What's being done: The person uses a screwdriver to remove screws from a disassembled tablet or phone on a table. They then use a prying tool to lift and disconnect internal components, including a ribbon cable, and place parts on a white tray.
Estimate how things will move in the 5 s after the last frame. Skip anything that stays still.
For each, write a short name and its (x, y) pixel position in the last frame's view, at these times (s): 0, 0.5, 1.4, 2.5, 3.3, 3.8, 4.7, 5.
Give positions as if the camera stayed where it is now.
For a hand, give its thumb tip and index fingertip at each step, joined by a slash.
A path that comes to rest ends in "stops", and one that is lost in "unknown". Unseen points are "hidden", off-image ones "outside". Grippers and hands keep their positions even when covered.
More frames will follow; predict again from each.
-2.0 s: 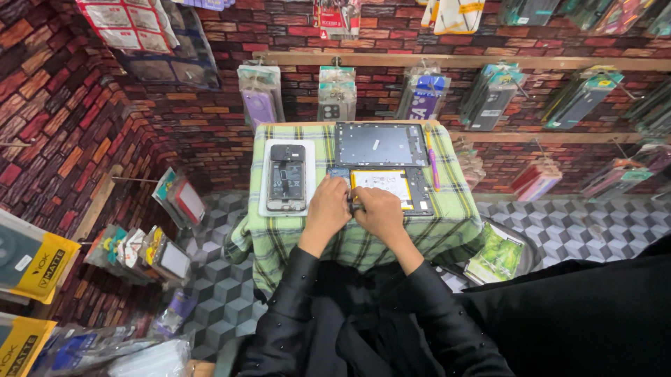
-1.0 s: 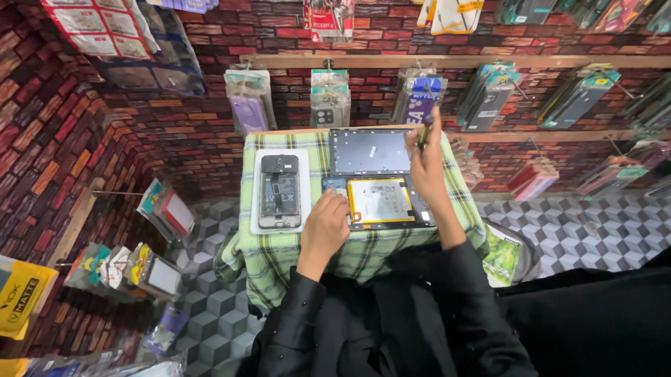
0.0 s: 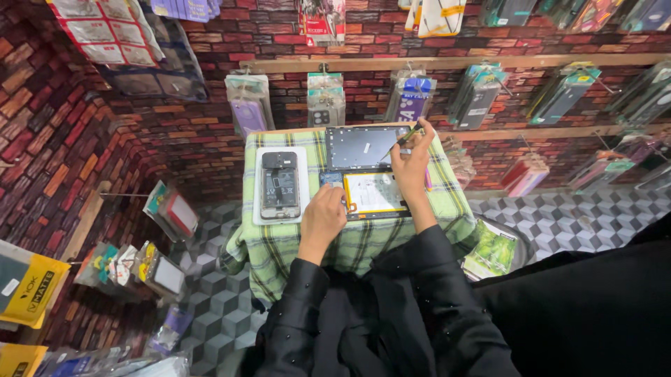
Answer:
black and green precision screwdriver: (407, 137) (403, 139) (368, 157) (368, 159) (371, 160) (370, 159) (367, 166) (368, 165)
right hand: (397, 143)/(421, 117) (391, 145)/(417, 120) (357, 163)/(382, 136) (357, 166)/(384, 140) (359, 166)/(384, 144) stops

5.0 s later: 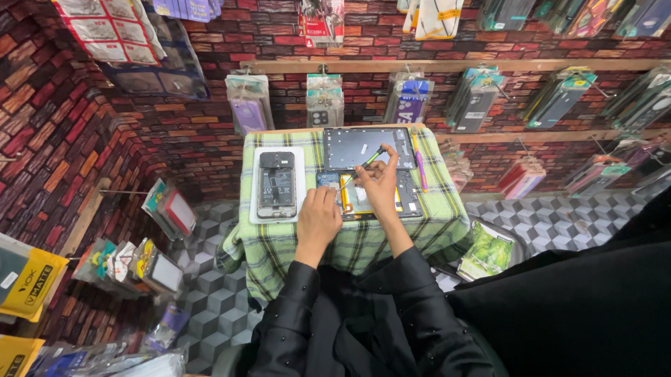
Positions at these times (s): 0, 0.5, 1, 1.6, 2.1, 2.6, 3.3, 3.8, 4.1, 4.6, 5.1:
black and green precision screwdriver: (364, 165) (365, 165) (366, 165) (364, 164) (363, 165) (365, 164) (352, 163) (345, 160) (328, 161) (342, 163) (334, 166)
left hand: (334, 206)/(333, 189) (335, 206)/(334, 190) (335, 206)/(336, 190) (335, 205)/(335, 189) (334, 205)/(335, 189) (335, 205)/(336, 189) (333, 204)/(331, 187) (333, 211)/(331, 211) (328, 223)/(332, 209) (324, 239)/(330, 211) (323, 241)/(328, 212)
right hand: (358, 169)/(382, 145) (359, 169)/(382, 146) (359, 169)/(383, 145) (356, 169)/(380, 143) (357, 169)/(381, 144) (358, 169)/(382, 144) (342, 169)/(359, 138) (343, 169)/(348, 140) (326, 171)/(328, 142) (339, 175)/(347, 142) (330, 177)/(338, 142)

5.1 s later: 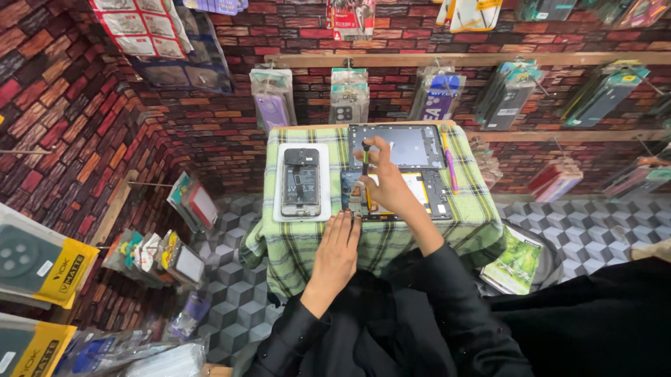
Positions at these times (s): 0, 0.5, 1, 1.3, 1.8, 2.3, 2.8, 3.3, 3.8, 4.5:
black and green precision screwdriver: (365, 168) (369, 169) (375, 166) (369, 164) (390, 164) (439, 149) (431, 152) (394, 174) (387, 183) (383, 184)
right hand: (359, 179)/(370, 143) (360, 178)/(374, 145) (368, 176)/(382, 147) (366, 176)/(376, 145) (380, 170)/(409, 142) (426, 156)/(467, 136) (420, 157)/(456, 135) (389, 181)/(416, 149) (383, 193)/(407, 158) (381, 193)/(403, 158)

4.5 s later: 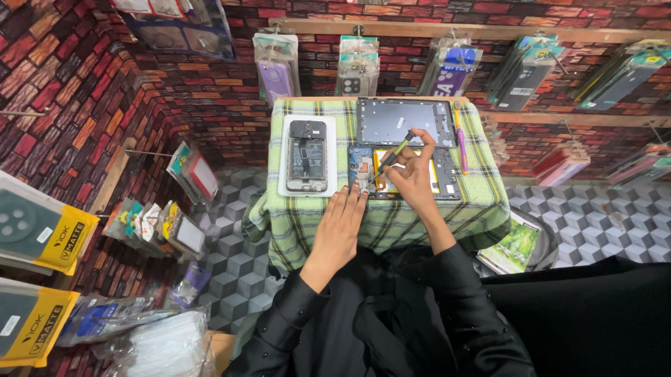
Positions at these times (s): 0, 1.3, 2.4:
black and green precision screwdriver: (391, 158) (374, 161) (370, 159)
right hand: (388, 168)/(413, 131) (369, 174)/(381, 136) (366, 169)/(377, 139)

